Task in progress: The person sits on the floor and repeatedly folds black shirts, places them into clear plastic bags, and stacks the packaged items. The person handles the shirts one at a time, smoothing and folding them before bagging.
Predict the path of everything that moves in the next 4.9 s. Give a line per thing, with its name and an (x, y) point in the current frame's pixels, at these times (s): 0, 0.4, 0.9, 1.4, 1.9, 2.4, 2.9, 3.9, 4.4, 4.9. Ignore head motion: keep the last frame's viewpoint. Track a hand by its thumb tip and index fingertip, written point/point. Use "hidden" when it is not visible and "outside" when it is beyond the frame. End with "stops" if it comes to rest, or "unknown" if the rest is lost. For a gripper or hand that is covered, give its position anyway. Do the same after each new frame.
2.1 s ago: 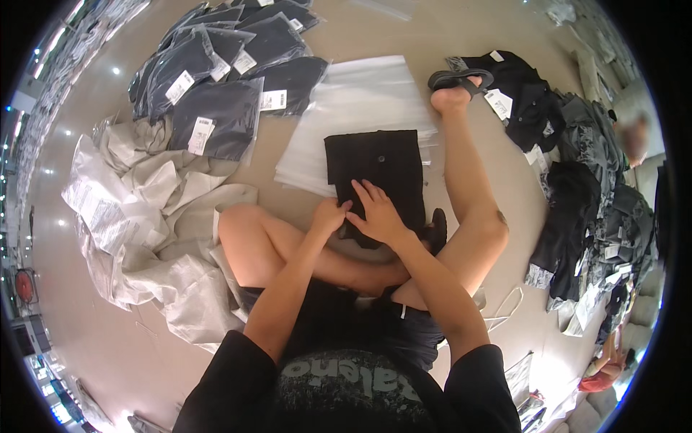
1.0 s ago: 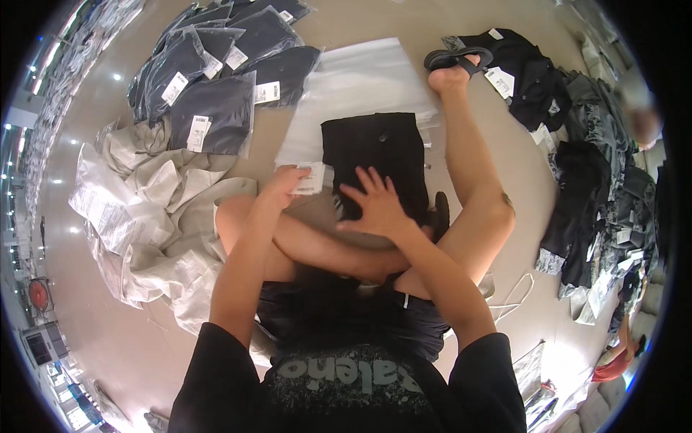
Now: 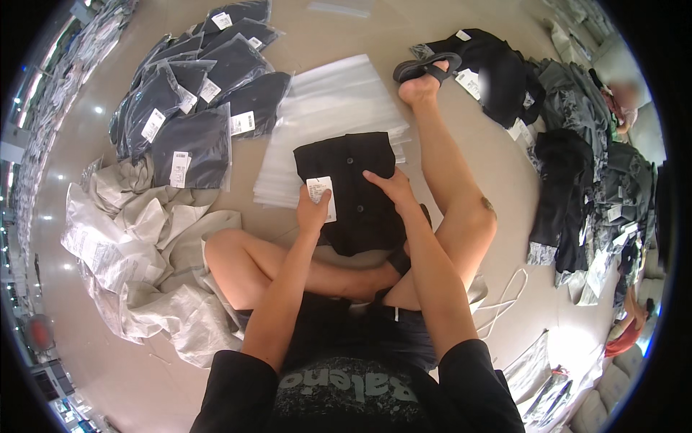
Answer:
black buttoned shirt with lace cuffs: (349, 191) (352, 190) (359, 179) (511, 160) (385, 265) (394, 285) (371, 305) (363, 323) (375, 316) (374, 305)
left hand: (328, 192)/(315, 187) (339, 196)/(326, 180) (377, 231)/(372, 206) (343, 153)/(345, 149) (331, 164)/(333, 161) (318, 180)/(320, 178) (305, 172)/(314, 165) (347, 190)/(348, 183) (367, 114)/(373, 106) (363, 164)/(354, 163)
right hand: (367, 173)/(373, 167) (359, 181)/(373, 169) (354, 189)/(372, 174) (497, 149)/(479, 133) (433, 297)/(419, 258) (391, 294)/(346, 262) (367, 284)/(331, 267) (374, 300)/(348, 285) (380, 314)/(362, 288) (391, 289)/(372, 264)

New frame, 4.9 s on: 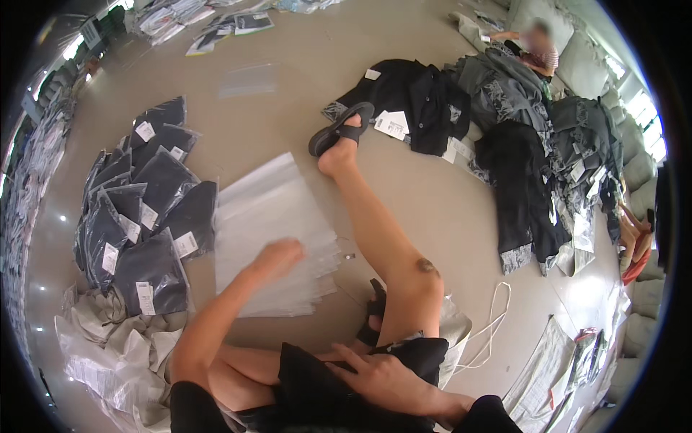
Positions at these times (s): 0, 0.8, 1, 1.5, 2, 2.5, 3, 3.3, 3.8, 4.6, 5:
black buttoned shirt with lace cuffs: (346, 395) (330, 422) (331, 413) (334, 411) (330, 408) (330, 407) (308, 392) (282, 394) (277, 405) (297, 331) (292, 303)
clear plastic bag: (272, 244) (280, 342) (295, 328) (300, 329) (284, 339) (294, 332) (292, 324) (293, 318) (330, 319) (244, 272) (279, 275)
left hand: (304, 256)/(296, 257) (307, 378)/(315, 372) (314, 386)/(318, 381) (304, 380)/(303, 376) (324, 381)/(327, 378) (315, 384)/(321, 377) (261, 366)/(272, 358) (281, 362)/(287, 352) (278, 361)/(282, 356) (245, 333)/(241, 319) (285, 336)/(293, 320)
right hand: (358, 376)/(332, 362) (350, 405)/(319, 398) (349, 397)/(319, 389) (357, 395)/(323, 387) (354, 395)/(330, 389) (350, 396)/(335, 390) (350, 383)/(322, 370) (333, 394)/(304, 384) (327, 406)/(272, 376) (304, 339)/(302, 319) (299, 313)/(301, 299)

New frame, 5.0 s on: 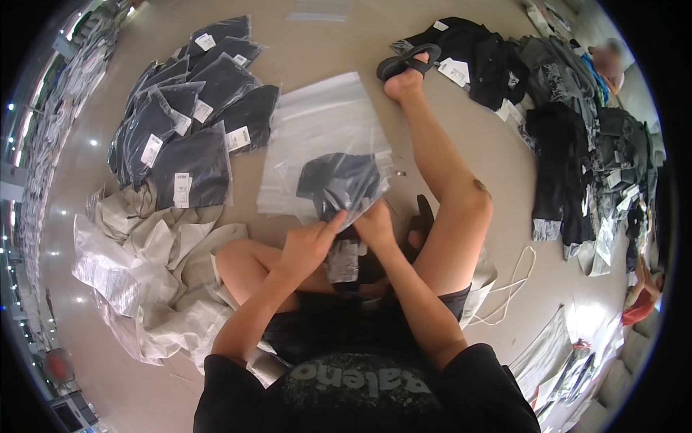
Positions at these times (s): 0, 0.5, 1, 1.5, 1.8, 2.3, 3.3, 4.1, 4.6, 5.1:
black buttoned shirt with lace cuffs: (342, 200) (339, 198) (347, 179) (335, 166) (341, 165) (329, 154) (320, 150) (324, 158) stops
clear plastic bag: (337, 168) (341, 172) (349, 181) (337, 169) (342, 168) (331, 157) (321, 154) (325, 161) stops
left hand: (328, 231)/(343, 212) (301, 211)/(299, 194) (331, 250)/(326, 238) (333, 235)/(328, 230) (333, 238)/(332, 234) (316, 226)/(313, 223) (326, 204)/(327, 199) (350, 213)/(350, 211) (308, 204)/(302, 197) (304, 157)/(287, 168)
right hand: (347, 210)/(351, 200) (341, 192)/(346, 182) (345, 180)/(370, 168) (346, 176)/(361, 146) (321, 210)/(310, 194) (326, 192)/(334, 162) (376, 197)/(379, 205) (381, 195)/(386, 204) (380, 182)/(384, 162) (317, 176)/(326, 148)

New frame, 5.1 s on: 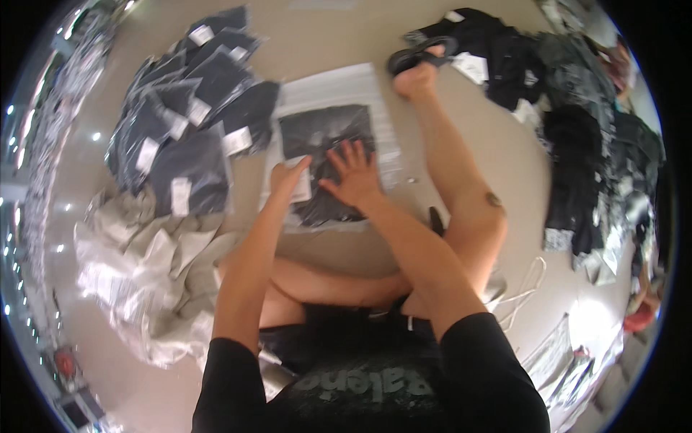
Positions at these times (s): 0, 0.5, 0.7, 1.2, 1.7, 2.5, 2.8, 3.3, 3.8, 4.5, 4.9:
black buttoned shirt with lace cuffs: (328, 165) (216, 109) (150, 118) (138, 127) stops
clear plastic bag: (328, 168) (217, 113) (150, 120) (138, 130) stops
black buttoned shirt with lace cuffs: (514, 71) (514, 71) (514, 71) (501, 65) (510, 67) outside (275, 205) (291, 200) (304, 210) (218, 176) (251, 227)
left hand: (309, 161)/(291, 170) (169, 110)/(171, 111) (128, 183)/(131, 178) (181, 243)/(175, 234) (221, 270)/(221, 276) (231, 210)/(235, 202) (228, 223)/(241, 214) (166, 131)/(191, 118) (306, 235)/(289, 230) (127, 298)/(124, 296) (226, 292)/(223, 282)
right hand: (323, 182)/(332, 150) (455, 90)/(453, 87) (497, 105)/(505, 106) (497, 87)/(496, 91) (501, 97)/(501, 98) unknown

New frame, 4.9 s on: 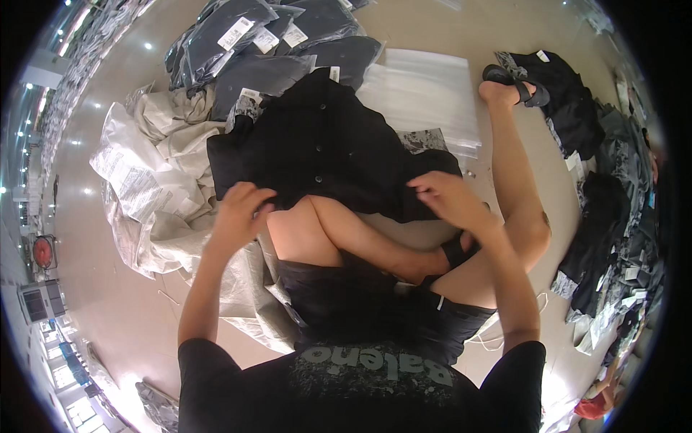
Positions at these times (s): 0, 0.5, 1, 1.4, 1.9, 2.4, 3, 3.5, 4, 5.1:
black buttoned shirt with lace cuffs: (322, 152) (330, 148) (326, 157) (336, 157) (326, 154) (343, 103) (380, 19) (410, 11) outside (419, 99)
left hand: (268, 208)/(270, 195) (298, 214)/(284, 205) (277, 228)/(284, 223) (274, 204)/(269, 191) (269, 153)/(244, 142) (201, 72)/(174, 83) outside outside unknown
right hand: (425, 196)/(414, 183) (352, 157)/(352, 146) (391, 121)/(388, 128) (352, 227)/(345, 205) (393, 194)/(387, 171) (513, 83)/(496, 73) (590, 18)/(568, 12) outside unknown

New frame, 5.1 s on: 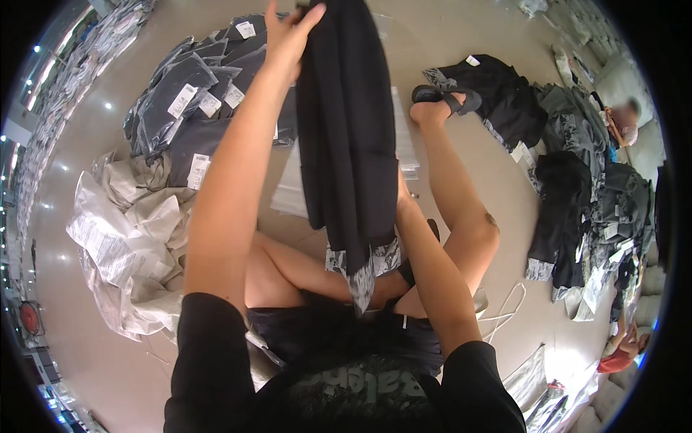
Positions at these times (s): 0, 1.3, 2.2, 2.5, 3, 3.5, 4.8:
black buttoned shirt with lace cuffs: (348, 141) (368, 167) (365, 163) (363, 143) (361, 200) (367, 206) (362, 199)
left hand: (324, 13)/(280, 4) (311, 230)/(315, 222) (383, 188)/(388, 174) (372, 176)/(378, 164) (310, 186)/(310, 188) (340, 202)/(328, 205) (330, 205)/(324, 208)
right hand: (387, 144)/(349, 156) (359, 231)/(349, 215) (378, 93)/(398, 98) (376, 99)/(373, 97) (406, 190)/(406, 173) (402, 159)/(407, 164) (375, 178)/(376, 159)

